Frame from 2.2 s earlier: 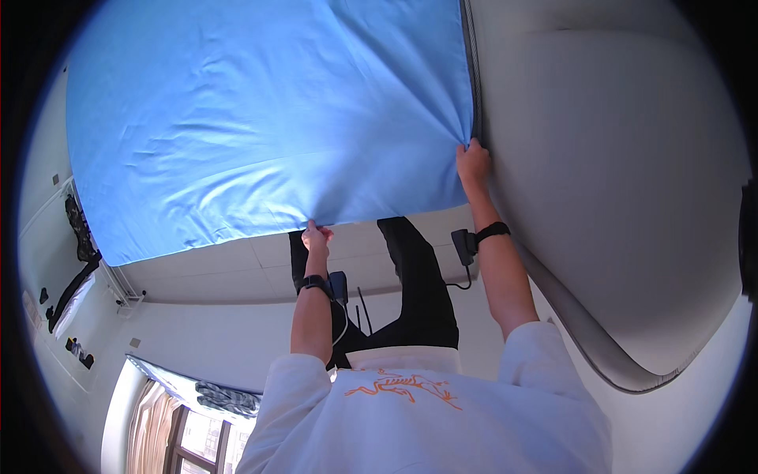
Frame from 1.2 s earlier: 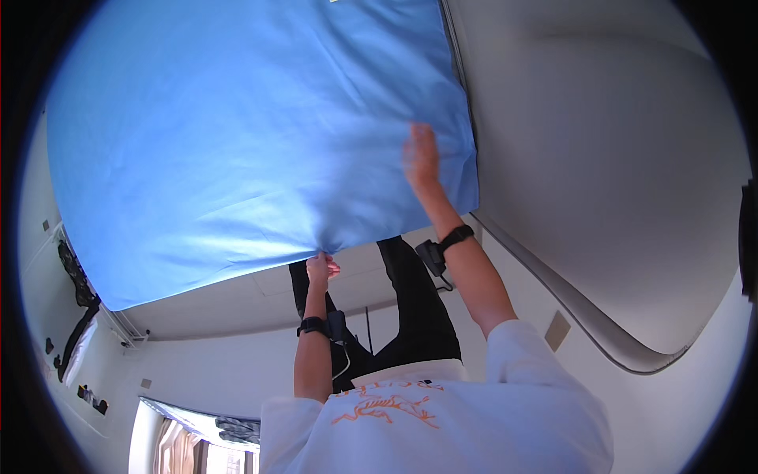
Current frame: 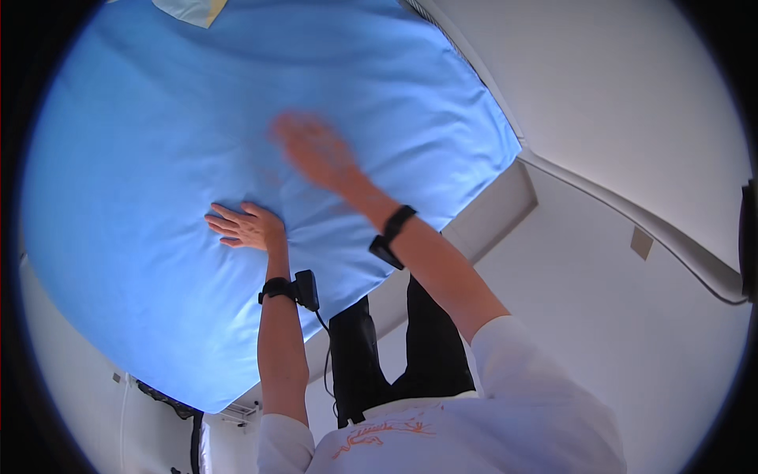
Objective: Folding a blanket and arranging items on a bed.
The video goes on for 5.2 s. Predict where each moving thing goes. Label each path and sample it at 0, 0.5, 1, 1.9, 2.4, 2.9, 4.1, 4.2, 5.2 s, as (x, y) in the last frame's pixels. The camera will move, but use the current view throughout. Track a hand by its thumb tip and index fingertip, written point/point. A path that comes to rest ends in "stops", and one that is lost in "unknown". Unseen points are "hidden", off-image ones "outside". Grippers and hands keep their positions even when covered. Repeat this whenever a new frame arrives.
right hand: (308, 137)/(305, 114) (295, 136)/(295, 111) (321, 128)/(324, 126) (429, 124)/(428, 125) (434, 132)/(436, 134) (428, 120)/(431, 121) (426, 130)/(434, 133) (427, 130)/(434, 134) (277, 153)/(259, 131)

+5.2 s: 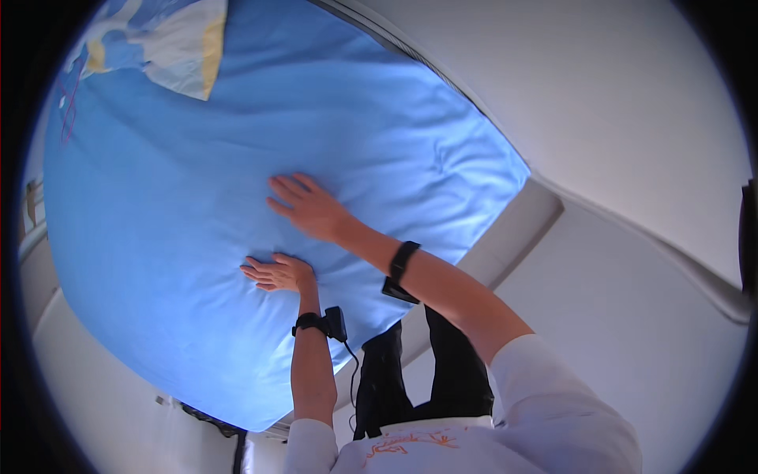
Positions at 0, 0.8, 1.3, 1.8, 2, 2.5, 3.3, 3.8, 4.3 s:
left hand: (270, 254)/(247, 263) (276, 260)/(251, 266) (258, 115)/(236, 94) (311, 149)/(301, 124) (356, 156)/(345, 136) (345, 155)/(329, 136) (486, 274)/(490, 270) (130, 180)/(115, 186) (139, 174)/(122, 179)
right hand: (298, 213)/(279, 196) (319, 52)/(319, 26) (323, 57)/(324, 31) (323, 60)/(324, 34) (318, 64)/(319, 38) (318, 65)/(319, 37) (316, 67)/(315, 38) (322, 63)/(324, 38) (331, 54)/(339, 28)

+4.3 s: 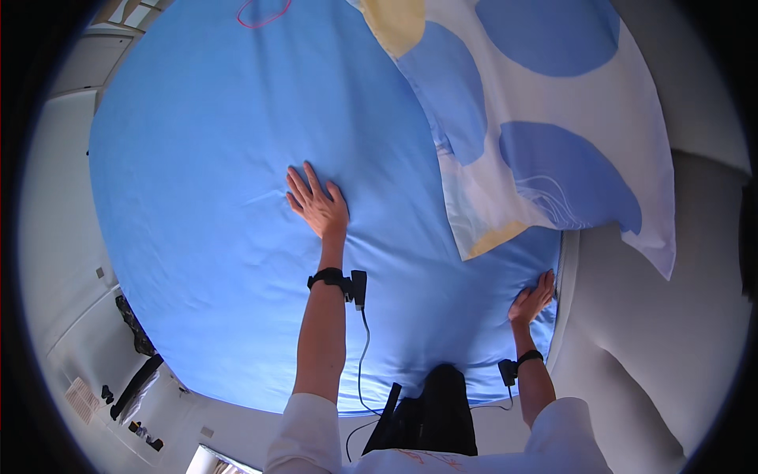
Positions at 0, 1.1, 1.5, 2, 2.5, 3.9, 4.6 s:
left hand: (328, 182)/(306, 163) (335, 196)/(309, 175) (340, 198)/(314, 177) (212, 122)/(204, 109) (191, 104)/(177, 101) stops
right hand: (530, 287)/(546, 273) (404, 134)/(410, 136) (330, 99)/(337, 99) (333, 115)/(334, 112) (315, 95)/(318, 94) (324, 25)/(327, 28) (323, 25)/(324, 26)

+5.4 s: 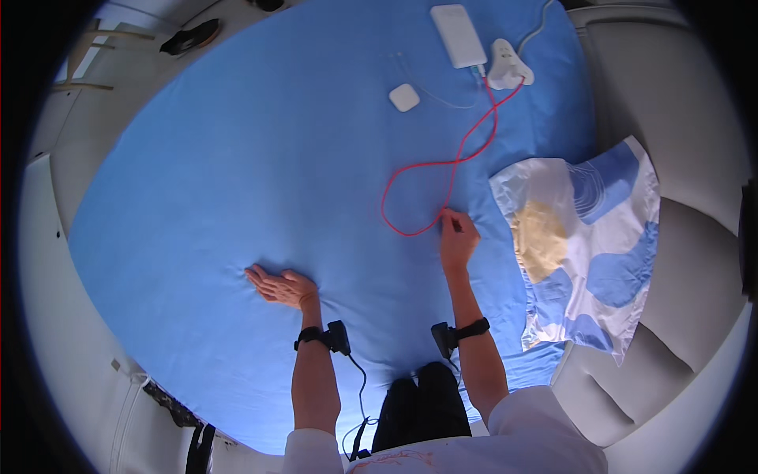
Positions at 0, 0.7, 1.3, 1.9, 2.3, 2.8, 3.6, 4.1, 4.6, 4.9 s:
left hand: (279, 269)/(253, 267) (191, 136)/(173, 136) (193, 127)/(173, 136) (186, 135)/(166, 139) unknown
right hand: (446, 212)/(447, 213) (447, 216)/(447, 218) (354, 10)/(355, 12) (446, 97)/(451, 98) (432, 84)/(434, 84) (361, 27)/(368, 23) (353, 36)/(365, 24) (434, 79)/(438, 72) (429, 45)/(462, 24) (430, 31)/(468, 28)

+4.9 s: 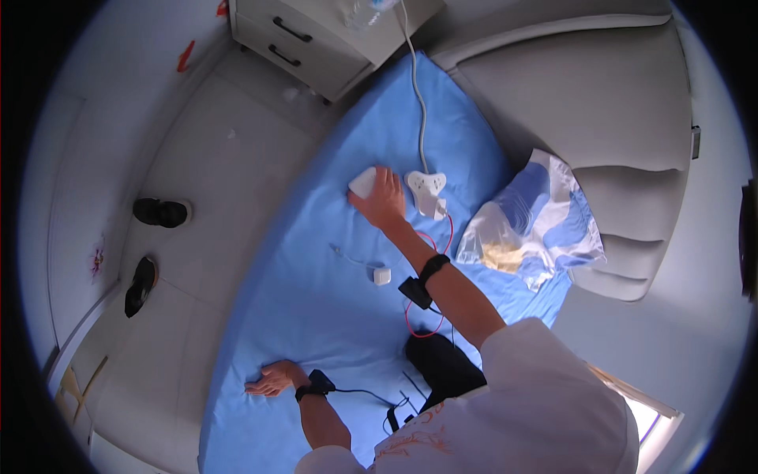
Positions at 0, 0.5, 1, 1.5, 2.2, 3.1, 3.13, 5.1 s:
white power bank: (373, 187) (374, 186) (375, 221) (365, 217) (471, 387) hidden outside hidden
white three-lobed power strip: (428, 192) (428, 192) (428, 192) (428, 192) (536, 226) (581, 153) (583, 146) (417, 81)
red charging cable: (445, 249) (445, 249) (445, 249) (445, 284) (561, 295) hidden hidden hidden
left hand: (263, 367)/(257, 375) (264, 371)/(259, 382) (238, 359)/(231, 370) (344, 228)/(369, 200) (453, 385)/(433, 348) outside outside unknown
right hand: (355, 195)/(377, 168) (352, 194)/(377, 170) (392, 274)/(394, 257) (457, 314)/(450, 315) (589, 323)/(580, 317) unknown

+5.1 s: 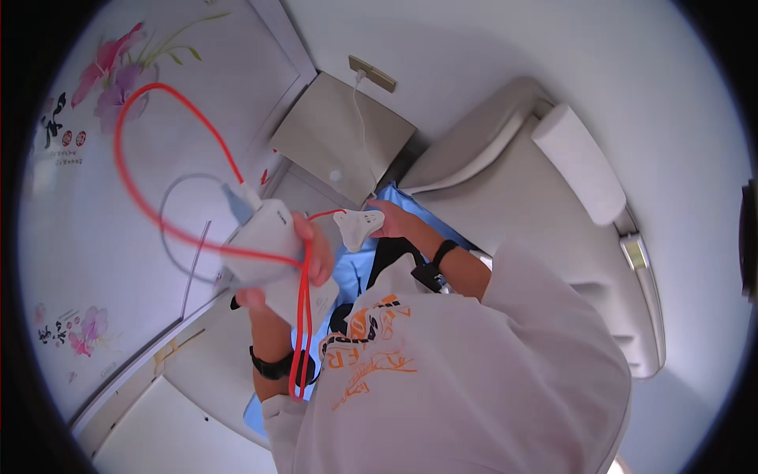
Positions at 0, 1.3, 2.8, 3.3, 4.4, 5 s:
white power bank: (280, 263) (288, 177) (340, 141) (339, 147) (347, 148) (352, 154)
white three-lobed power strip: (358, 226) (308, 129) (294, 110) stops
red charging cable: (219, 249) (297, 156) (335, 101) (319, 121) (319, 158) (316, 156)
left hand: (257, 305)/(303, 231) (293, 171)/(290, 163) (335, 136)/(336, 139) (318, 155)/(321, 154) (324, 163)/(322, 161) (338, 167)/(330, 168)
right hand: (368, 201)/(362, 216) (306, 93)/(308, 94) (350, 144)/(356, 133) (351, 149)/(352, 146) (346, 151)/(351, 149) (358, 154)/(360, 145)

